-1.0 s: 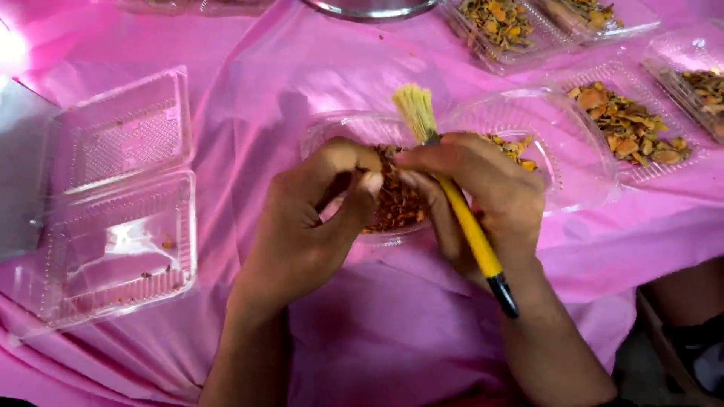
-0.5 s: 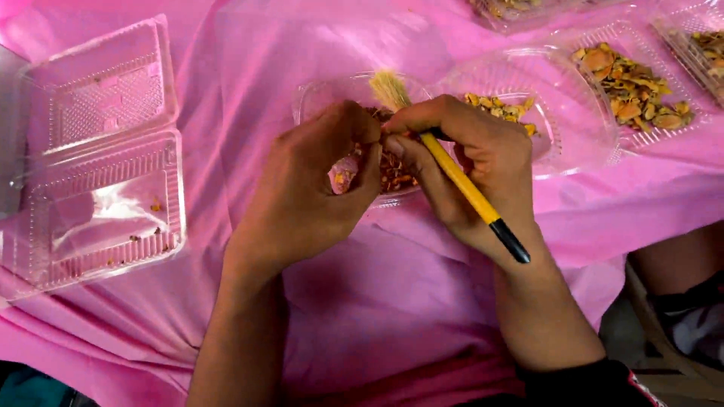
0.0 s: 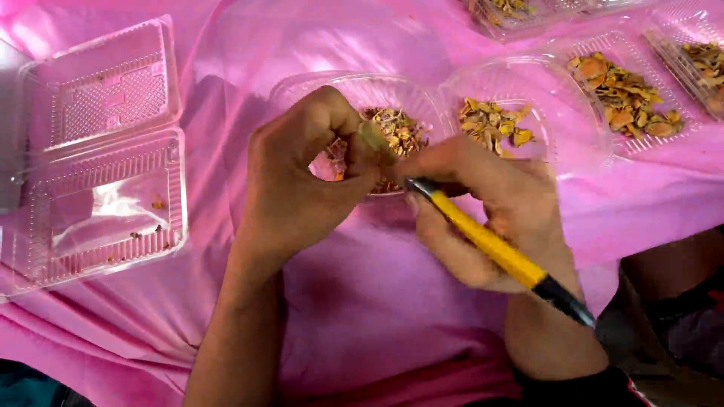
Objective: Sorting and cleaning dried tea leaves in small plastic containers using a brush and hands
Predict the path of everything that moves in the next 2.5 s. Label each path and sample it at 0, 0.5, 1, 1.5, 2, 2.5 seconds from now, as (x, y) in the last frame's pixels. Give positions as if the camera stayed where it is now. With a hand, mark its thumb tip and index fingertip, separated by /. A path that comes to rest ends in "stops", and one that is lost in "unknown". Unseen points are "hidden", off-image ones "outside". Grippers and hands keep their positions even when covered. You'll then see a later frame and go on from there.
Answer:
yellow-handled brush: (473, 230) (467, 180) (534, 95) (375, 108) (445, 126) (448, 147)
small dried tea leaf piece: (379, 162) (383, 135) hidden hidden hidden hidden
left hand: (359, 163)/(349, 160) (375, 160)/(373, 164) (315, 138)/(331, 122) (304, 151)/(322, 137) (354, 136)/(361, 146) (353, 150)/(362, 157)
right hand: (420, 191)/(415, 161) (410, 144)/(400, 137) (487, 72)/(469, 72) (358, 120)/(357, 126) (372, 126)/(374, 120) (385, 129)/(379, 120)

